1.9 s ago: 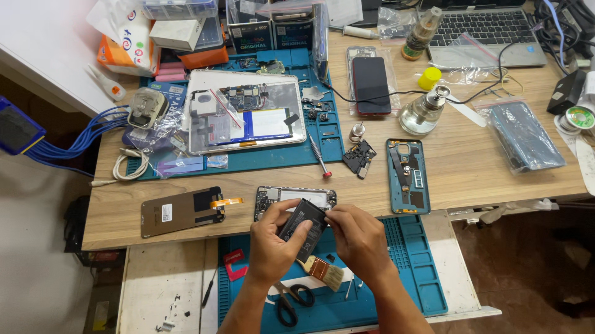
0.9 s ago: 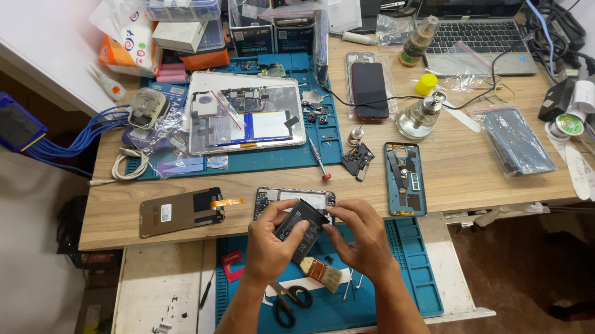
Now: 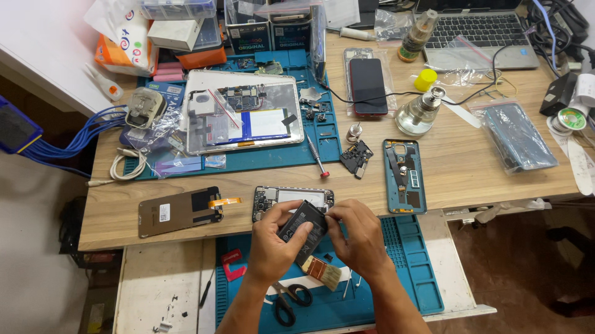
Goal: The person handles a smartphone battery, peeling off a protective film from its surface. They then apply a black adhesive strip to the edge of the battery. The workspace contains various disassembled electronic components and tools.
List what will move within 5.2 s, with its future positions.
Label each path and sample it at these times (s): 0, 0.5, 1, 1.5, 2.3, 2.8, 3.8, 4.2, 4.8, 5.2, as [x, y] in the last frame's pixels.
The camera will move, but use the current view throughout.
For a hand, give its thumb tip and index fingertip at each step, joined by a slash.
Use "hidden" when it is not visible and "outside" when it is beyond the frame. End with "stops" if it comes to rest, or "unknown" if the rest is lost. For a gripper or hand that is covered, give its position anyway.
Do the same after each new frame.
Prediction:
black smartphone battery: [303, 231] [302, 230] [303, 231] [303, 230] [307, 230] [307, 231] [310, 231] [310, 232] [314, 234] [315, 237]
left hand: [310, 225]/[304, 204] [309, 226]/[302, 202] [311, 225]/[304, 203] [311, 225]/[305, 202] [313, 225]/[306, 202] [317, 227]/[312, 205] [321, 230]/[315, 206] [319, 230]/[314, 206] [325, 232]/[320, 208] [324, 233]/[320, 208]

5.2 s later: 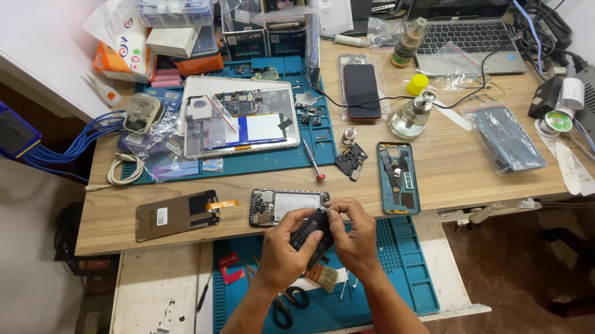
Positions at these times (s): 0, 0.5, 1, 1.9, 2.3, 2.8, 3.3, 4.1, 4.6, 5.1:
black smartphone battery: [311, 238] [312, 244] [317, 250] [310, 244] [310, 247] [312, 251] [309, 249] [309, 251] [309, 252] [304, 253]
left hand: [320, 234]/[316, 210] [315, 230]/[316, 221] [315, 232]/[318, 227] [312, 227]/[314, 227] [313, 232]/[315, 230] [314, 232]/[316, 232] [308, 226]/[310, 227] [308, 228]/[312, 223] [309, 230]/[310, 224] [307, 227]/[307, 228]
right hand: [332, 211]/[329, 214] [328, 217]/[325, 223] [327, 217]/[327, 227] [319, 225]/[320, 225] [323, 224]/[325, 233] [323, 223]/[326, 234] [323, 226]/[324, 233] [325, 219]/[330, 229] [324, 220]/[331, 228] [328, 223]/[325, 235]

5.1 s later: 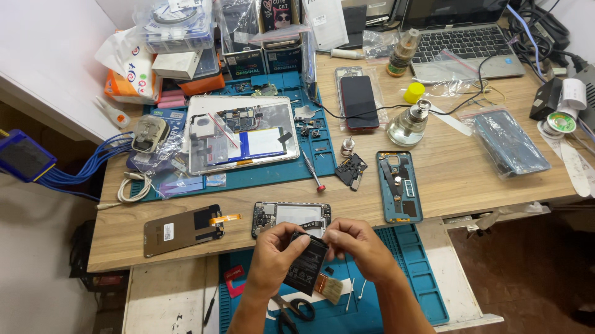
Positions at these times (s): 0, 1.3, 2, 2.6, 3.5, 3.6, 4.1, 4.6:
black smartphone battery: [305, 263] [307, 267] [309, 267] [310, 267] [307, 264] [306, 256] [327, 255] [329, 256]
left hand: [307, 238]/[307, 238] [309, 243]/[309, 242] [314, 246]/[313, 243] [315, 248]/[314, 246] [310, 241]/[308, 242] [304, 234]/[302, 232] [304, 242]/[305, 247] [307, 245]/[307, 251]
right hand: [327, 233]/[325, 245] [321, 238]/[325, 248] [319, 239]/[322, 249] [317, 240]/[321, 251] [327, 230]/[318, 246] [316, 244]/[317, 242] [323, 240]/[317, 236] [322, 241]/[315, 238]

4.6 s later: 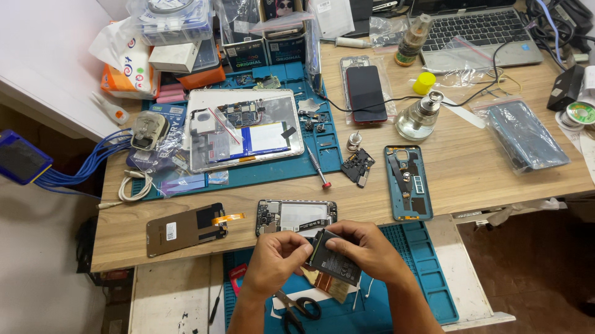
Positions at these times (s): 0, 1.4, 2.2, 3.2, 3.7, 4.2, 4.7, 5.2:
left hand: [313, 246]/[313, 252] [315, 247]/[314, 252] [315, 246]/[316, 250] [317, 246]/[318, 251] [314, 242]/[313, 250] [314, 252]/[316, 248] [313, 249]/[305, 239] [311, 250]/[311, 231]

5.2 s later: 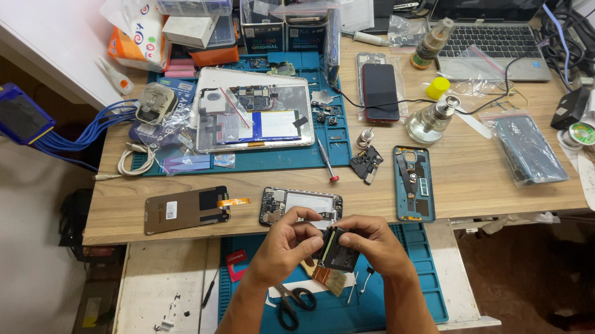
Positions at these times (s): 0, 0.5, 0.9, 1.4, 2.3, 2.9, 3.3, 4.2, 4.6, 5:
black smartphone battery: [340, 250] [343, 243] [326, 236] [326, 250] [323, 259] stops
left hand: [321, 240]/[321, 221] [308, 223]/[316, 213] [323, 225]/[326, 219] [331, 239]/[330, 235] [327, 230]/[327, 238] stops
right hand: [342, 237]/[333, 229] [346, 228]/[340, 220] [339, 226]/[343, 221] [342, 225]/[340, 231] [335, 233]/[333, 236] [332, 230]/[337, 240] [337, 228]/[332, 236] [334, 228]/[338, 240] [332, 229]/[335, 240] [336, 225]/[339, 226]

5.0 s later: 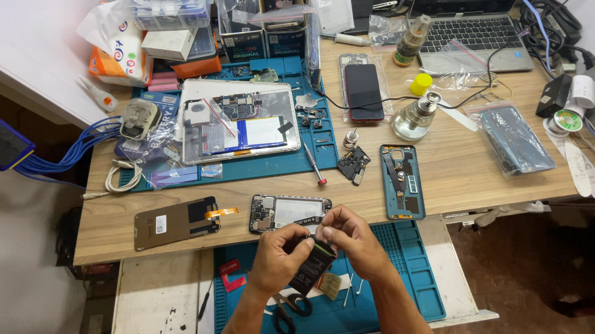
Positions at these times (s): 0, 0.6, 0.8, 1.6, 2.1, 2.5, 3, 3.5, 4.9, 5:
black smartphone battery: [311, 265] [317, 255] [313, 250] [306, 243] [311, 238] [316, 235] [317, 234] [312, 245] stops
left hand: [312, 240]/[315, 243] [318, 245]/[319, 237] [312, 238]/[314, 229] [313, 238]/[313, 228] [315, 242]/[314, 236] [312, 245]/[314, 240] [273, 255]/[303, 230] [294, 240]/[299, 239] [304, 236]/[308, 242] [304, 235]/[308, 242]
right hand: [323, 230]/[326, 230] [330, 224]/[330, 218] [336, 228]/[336, 227] [325, 229]/[327, 227] [329, 238]/[331, 233] [335, 236]/[342, 215] [305, 258]/[318, 204] [320, 258]/[303, 217] [298, 280]/[292, 217] [300, 280]/[292, 218]

